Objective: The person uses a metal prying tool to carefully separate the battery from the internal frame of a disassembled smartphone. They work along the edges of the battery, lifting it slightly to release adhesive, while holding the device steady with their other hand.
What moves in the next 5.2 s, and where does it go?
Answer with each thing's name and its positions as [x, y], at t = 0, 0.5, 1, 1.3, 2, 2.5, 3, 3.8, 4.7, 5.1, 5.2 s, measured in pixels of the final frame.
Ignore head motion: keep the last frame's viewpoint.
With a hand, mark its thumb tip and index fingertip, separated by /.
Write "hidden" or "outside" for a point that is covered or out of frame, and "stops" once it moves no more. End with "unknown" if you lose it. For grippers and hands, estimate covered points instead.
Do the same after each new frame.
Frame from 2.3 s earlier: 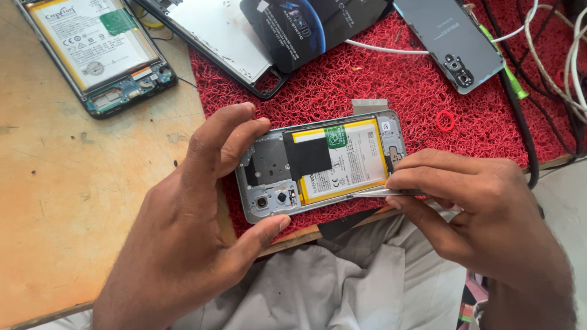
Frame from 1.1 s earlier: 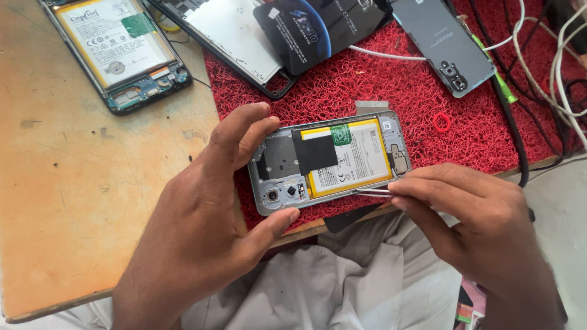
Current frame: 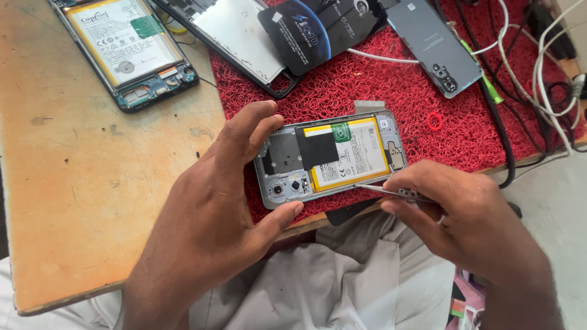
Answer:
metal tweezers: [396, 192] [393, 198] [385, 199] [386, 209] [398, 189] [384, 182] [376, 185] [390, 179] [381, 180] stops
opened silver smartphone with yellow-edged battery: [331, 159] [322, 161] [320, 164] [319, 162] [315, 165] [315, 161] [320, 159] stops
right hand: [389, 204]/[392, 186] [388, 206]/[391, 187] [389, 202]/[390, 187] [378, 217]/[383, 195] [386, 198]/[387, 174] [383, 187]/[379, 171] [380, 190]/[376, 176] [390, 184]/[392, 168] [383, 186]/[382, 170] stops

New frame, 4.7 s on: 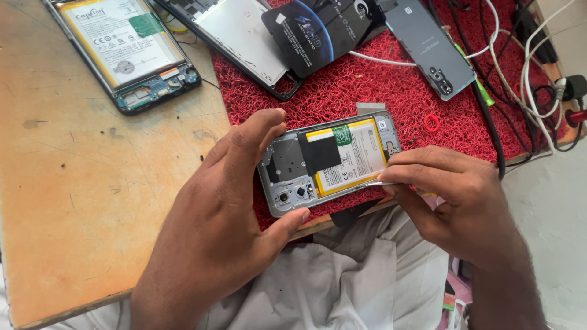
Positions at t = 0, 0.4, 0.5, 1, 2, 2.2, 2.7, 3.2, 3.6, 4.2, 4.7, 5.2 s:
metal tweezers: [383, 183] [382, 186] [382, 186] [380, 185] [371, 189] [382, 185] [377, 187] [376, 190] [372, 192] [371, 195] [378, 194] [391, 179]
right hand: [385, 189]/[385, 174] [383, 190]/[384, 175] [383, 190]/[384, 175] [381, 190]/[380, 176] [374, 194]/[374, 179] [380, 190]/[381, 173] [381, 193]/[379, 176] [379, 198]/[376, 177] [377, 199]/[373, 178] [375, 202]/[370, 181] [385, 203]/[376, 181] [379, 198]/[380, 179]

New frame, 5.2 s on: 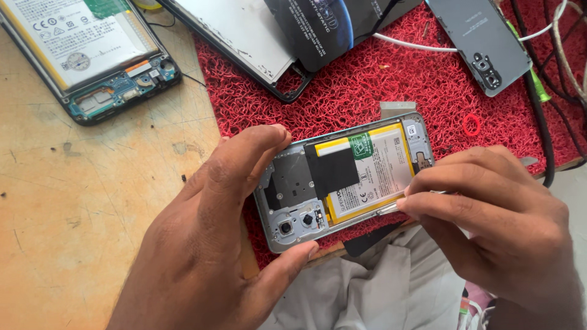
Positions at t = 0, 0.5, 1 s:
metal tweezers: [424, 197] [435, 189] [433, 191]

